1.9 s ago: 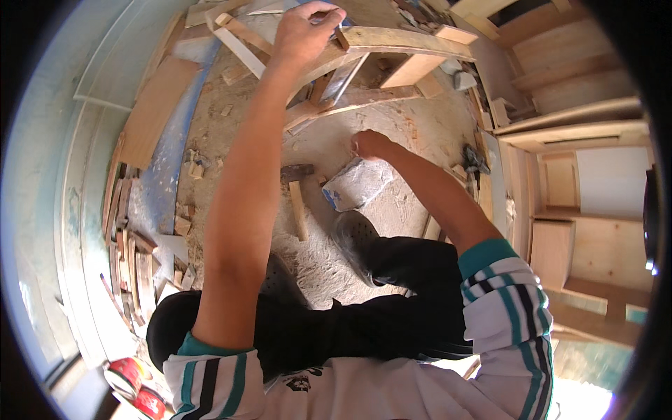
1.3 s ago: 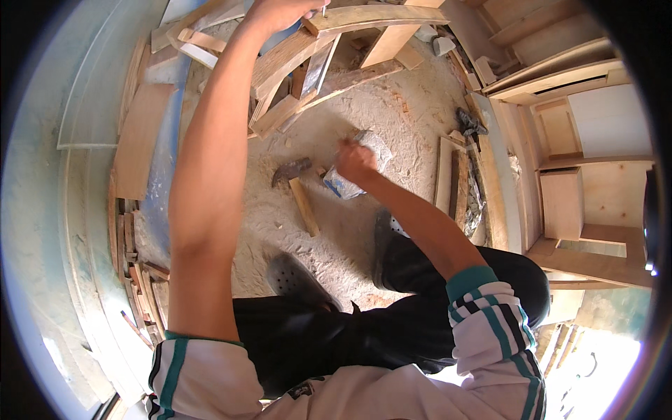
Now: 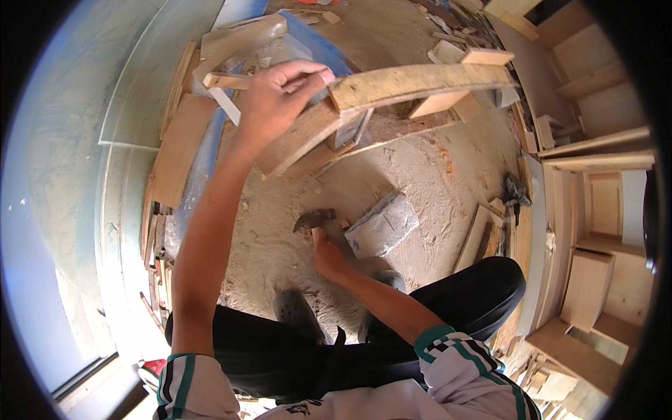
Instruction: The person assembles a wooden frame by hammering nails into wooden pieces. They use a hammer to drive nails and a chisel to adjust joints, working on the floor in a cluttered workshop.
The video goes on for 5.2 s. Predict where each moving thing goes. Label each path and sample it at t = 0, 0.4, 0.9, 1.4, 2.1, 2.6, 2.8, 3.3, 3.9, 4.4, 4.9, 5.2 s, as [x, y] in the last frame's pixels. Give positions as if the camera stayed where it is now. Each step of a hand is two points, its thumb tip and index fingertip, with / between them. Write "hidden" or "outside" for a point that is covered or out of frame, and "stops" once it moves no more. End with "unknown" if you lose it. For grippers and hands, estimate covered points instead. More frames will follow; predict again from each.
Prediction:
claw hammer with wooden handle: [318, 233] [321, 231] [338, 218] [329, 231] stops
wooden frame: [362, 103] [371, 105] [380, 105] [380, 105] [370, 103] [375, 102] [373, 103] [372, 105] [375, 103] [375, 102] [388, 106] [384, 102]
left hand: [326, 77]/[327, 74] [343, 86]/[340, 84] [315, 85]/[315, 79] [238, 121]/[240, 118] [248, 125]/[252, 124] [246, 127]/[250, 126] [243, 130]/[246, 129] [243, 131]/[246, 130] [244, 138]/[248, 136] [244, 133]/[246, 133] [312, 106]/[306, 99] [353, 93]/[348, 87]
right hand: [315, 254]/[323, 233] [319, 253]/[331, 228] [341, 245]/[341, 219] [349, 202]/[354, 195] [433, 101]/[439, 63] [435, 103]/[440, 65] [435, 106]/[440, 68] [439, 109]/[444, 72] [436, 110]/[442, 70] [432, 106]/[455, 75] [328, 237]/[332, 232] [326, 235]/[328, 226]

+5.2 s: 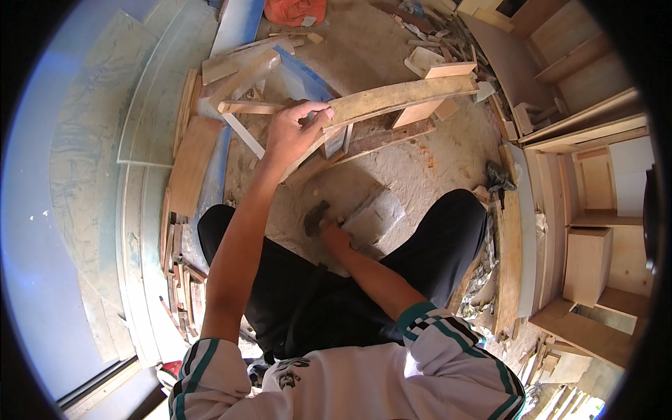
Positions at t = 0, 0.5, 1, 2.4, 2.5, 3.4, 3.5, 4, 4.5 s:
claw hammer with wooden handle: [324, 225] [321, 224] [319, 220] [374, 132] [367, 133] [365, 120] [369, 109] [370, 127] [375, 133]
left hand: [329, 112]/[326, 107] [326, 112]/[321, 106] [324, 115]/[322, 110] [327, 115]/[327, 107] [328, 116]/[328, 107] [327, 117]/[327, 109] [326, 117]/[326, 110] [326, 118]/[327, 107] [327, 148]/[304, 128]
right hand: [325, 232]/[326, 224] [323, 234]/[327, 222] [312, 231]/[324, 226] [356, 116]/[364, 127] [350, 120]/[361, 132] [345, 107]/[360, 110] [346, 96]/[365, 99] [352, 116]/[362, 123] [359, 123]/[367, 128]

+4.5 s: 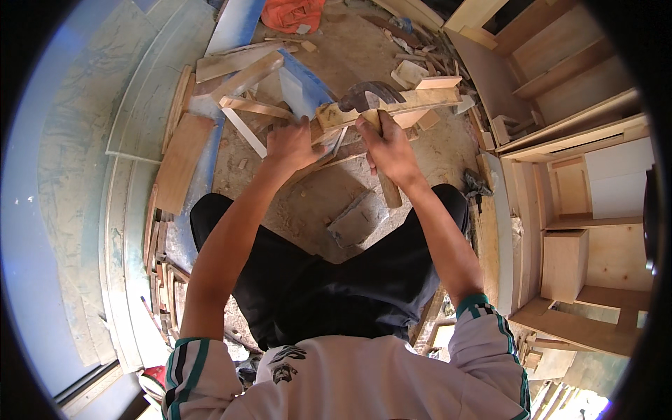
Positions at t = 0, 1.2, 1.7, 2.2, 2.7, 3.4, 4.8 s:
claw hammer with wooden handle: [377, 132] [375, 110] [384, 113] [379, 115] [367, 79] [378, 86] [389, 70]
left hand: [323, 148]/[301, 128] [318, 147]/[304, 129] [323, 148]/[304, 126] [337, 130]/[331, 111] [331, 136]/[309, 111] [327, 142]/[310, 126] [322, 146]/[308, 126]
right hand: [361, 123]/[366, 129] [354, 97]/[367, 104] [361, 103]/[371, 113] [352, 104]/[364, 117] [339, 79]/[359, 91] [345, 93]/[363, 99] [362, 71]/[375, 79]

